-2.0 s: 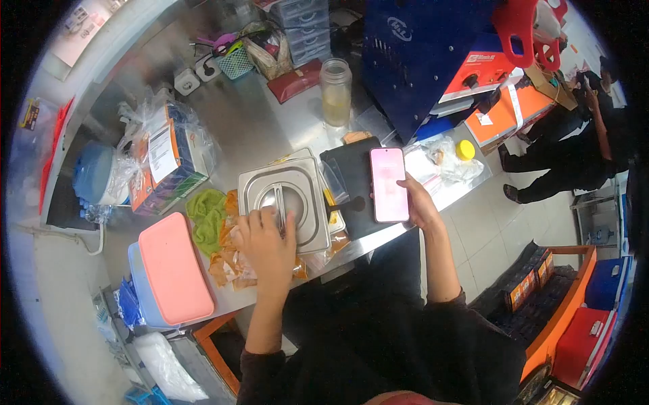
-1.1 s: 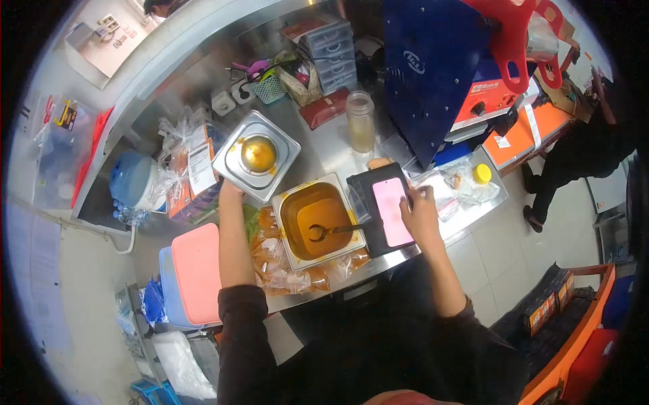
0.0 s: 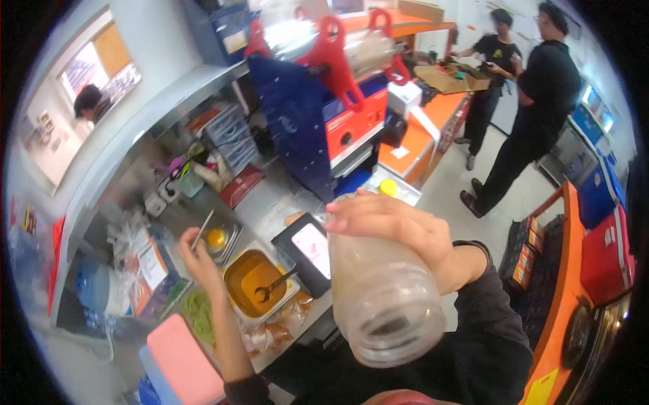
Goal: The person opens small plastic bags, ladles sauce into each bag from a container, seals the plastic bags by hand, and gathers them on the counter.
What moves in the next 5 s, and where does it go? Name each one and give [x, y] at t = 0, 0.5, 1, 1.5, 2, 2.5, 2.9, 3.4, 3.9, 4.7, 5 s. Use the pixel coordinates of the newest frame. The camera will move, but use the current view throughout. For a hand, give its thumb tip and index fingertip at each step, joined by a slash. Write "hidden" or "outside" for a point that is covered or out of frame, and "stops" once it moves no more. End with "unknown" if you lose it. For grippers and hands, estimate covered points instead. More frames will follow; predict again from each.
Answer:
clear drinking bottle: [379, 289] [463, 304] [464, 304] [446, 324] [427, 343] [421, 362] [431, 375] [397, 370] [293, 189] [261, 201] [262, 202]
left hand: [200, 240]/[198, 232] [356, 279]/[339, 262] [332, 272]/[316, 263] [331, 274]/[316, 263] [332, 273]/[314, 264] [333, 274]/[314, 264] [334, 274]/[314, 265] [334, 279]/[318, 266] [357, 367]/[365, 355] [353, 360]/[357, 348] [354, 365]/[358, 352]
right hand: [356, 284]/[346, 224] [428, 294]/[438, 257] [415, 294]/[454, 282] [394, 301]/[437, 316] [394, 310]/[413, 347] [392, 339]/[409, 380] [391, 353]/[414, 397] [358, 350]/[365, 359] [287, 226]/[280, 173] [254, 217]/[259, 182] [279, 215]/[275, 194]

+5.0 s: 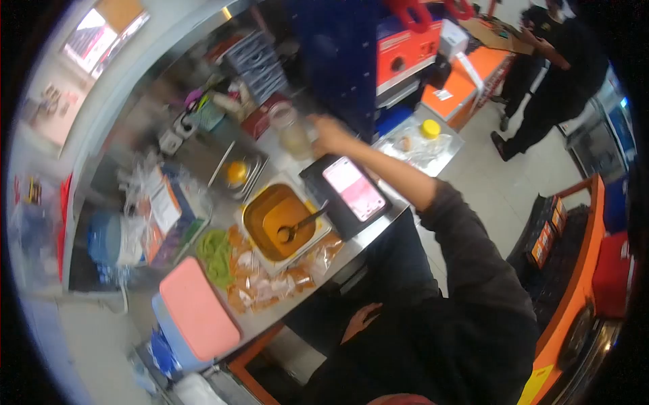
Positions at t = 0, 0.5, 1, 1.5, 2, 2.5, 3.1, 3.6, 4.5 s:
small clear zip bag: hidden hidden hidden [313, 170] [398, 274] [367, 305] [365, 304] [365, 315] [252, 290]
left hand: [376, 321]/[382, 307] [378, 322]/[388, 308] [378, 326]/[386, 311] [376, 309]/[382, 301] [381, 287]/[387, 286] [364, 300]/[360, 301] [363, 312]/[360, 314] [361, 319]/[347, 299] [251, 296]/[250, 275]
right hand: [310, 147]/[305, 123] [336, 137]/[326, 132] [304, 166]/[314, 159] [308, 190]/[324, 183] [401, 264]/[411, 268] [377, 313]/[378, 301] [377, 299]/[380, 292] [384, 317]/[375, 309] [310, 205]/[306, 207]

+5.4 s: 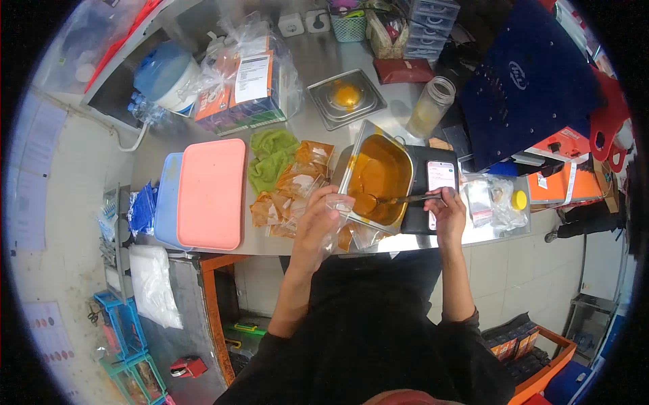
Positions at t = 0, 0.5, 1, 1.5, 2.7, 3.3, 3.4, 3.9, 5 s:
black ladle: [400, 199] [401, 184] [434, 151] [433, 143] [430, 163] [428, 187] [429, 173] [411, 177] [395, 190]
small clear zip bag: [333, 227] [319, 216] [336, 183] [365, 189] [363, 187] [356, 185] [360, 183] [337, 185] [357, 225]
left hand: [333, 214]/[344, 199] [309, 204]/[327, 193] [353, 194]/[333, 149] [380, 205]/[366, 157] [370, 202]/[357, 150] [370, 194]/[355, 150] [370, 194]/[355, 151] [299, 179]/[332, 144] [348, 222]/[348, 211]
right hand: [447, 188]/[436, 191] [458, 188]/[450, 185] [506, 160]/[496, 157] [514, 152]/[502, 148] [539, 193]/[520, 182] [535, 240]/[521, 219] [532, 224]/[518, 207] [458, 191]/[449, 188] [362, 223]/[399, 164]

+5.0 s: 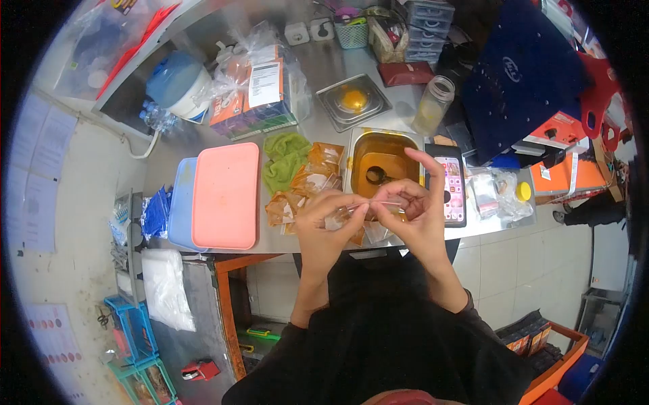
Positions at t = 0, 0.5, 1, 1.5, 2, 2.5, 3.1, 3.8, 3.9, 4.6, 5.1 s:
black ladle: [390, 179] [390, 179] [390, 179] [390, 179] [390, 179] [390, 179] [390, 179] [390, 179] [390, 179] [399, 179] [422, 167]
small clear zip bag: [371, 211] [350, 221] [278, 202] stops
small clear zip bag: hidden hidden [471, 178] [460, 157] [426, 187] [399, 213] [395, 216] [386, 218] [397, 228] [335, 215] [367, 202]
left hand: [363, 208]/[362, 198] [328, 213]/[329, 210] [290, 216]/[284, 204] [313, 210]/[312, 197] [420, 234]/[435, 230] [394, 226]/[396, 217] [386, 221]/[388, 213] [376, 220]/[364, 183] [402, 251]/[407, 204] [337, 211]/[336, 193] [367, 192]/[368, 178]
right hand: [377, 207]/[407, 152] [393, 218]/[403, 174] [476, 177]/[475, 170] [467, 162]/[469, 164] [442, 200]/[451, 186] [415, 212]/[441, 193] [395, 224]/[401, 219] [414, 227]/[413, 215] [406, 237]/[404, 220] [424, 179]/[419, 178] [442, 168]/[441, 166]

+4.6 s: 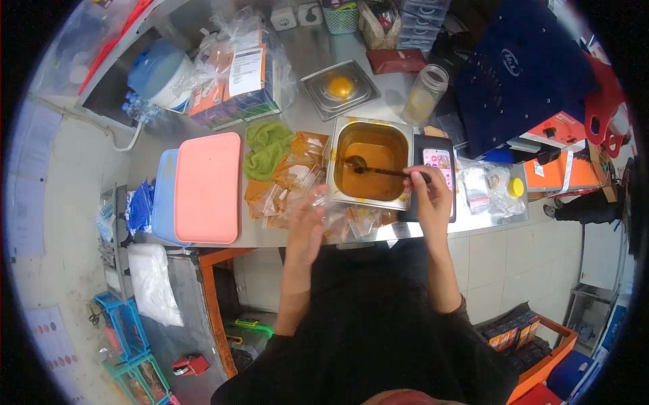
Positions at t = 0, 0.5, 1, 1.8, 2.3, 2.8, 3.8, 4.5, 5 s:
square steel sauce pan: [371, 163] [381, 161] [385, 165] [374, 165] stops
black ladle: [385, 172] [410, 160] [402, 185] [424, 146] [424, 124] [410, 138] [412, 179] [412, 160] [395, 169]
small clear zip bag: [316, 211] [351, 199] [350, 200] [326, 176] [360, 173] [352, 173] [347, 178] [329, 179] [347, 209]
left hand: [319, 207]/[318, 187] [350, 188]/[352, 172] [356, 193]/[359, 174] [345, 186]/[325, 143] [377, 183]/[360, 142] [368, 182]/[357, 147] [364, 175]/[352, 135] [290, 171]/[323, 129] [311, 190]/[345, 139]
right hand: [413, 174]/[407, 172] [432, 163]/[432, 161] [453, 179]/[444, 178] [493, 154]/[484, 152] [505, 134]/[494, 132] [495, 142]/[480, 141] [517, 245]/[507, 217] [468, 174]/[457, 172] [372, 186]/[385, 154]

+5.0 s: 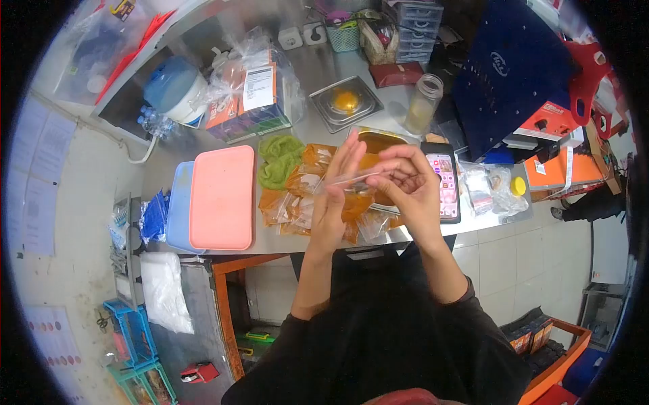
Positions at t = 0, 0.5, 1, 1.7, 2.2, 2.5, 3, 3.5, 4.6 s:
black ladle: [399, 173] [384, 183] stops
small clear zip bag: [355, 195] [369, 204] [370, 211] [302, 209] [287, 202] [272, 200] [271, 195] [271, 195] hidden
small clear zip bag: hidden hidden hidden hidden [475, 176] [468, 176] [421, 230] [386, 238] [407, 202]
left hand: [324, 181]/[351, 140] [357, 196]/[353, 186] [366, 210]/[366, 197] [273, 203]/[275, 199] [279, 204]/[276, 197] [272, 200]/[268, 197] [367, 222]/[363, 202] [377, 240]/[375, 229] [390, 225]/[383, 219]
right hand: [377, 180]/[386, 151] [383, 194]/[407, 145] [375, 202]/[400, 147] [467, 204]/[485, 190] [473, 176]/[476, 172] [467, 176]/[475, 165] [450, 213]/[442, 204] [411, 232]/[402, 215] [410, 221]/[420, 210]

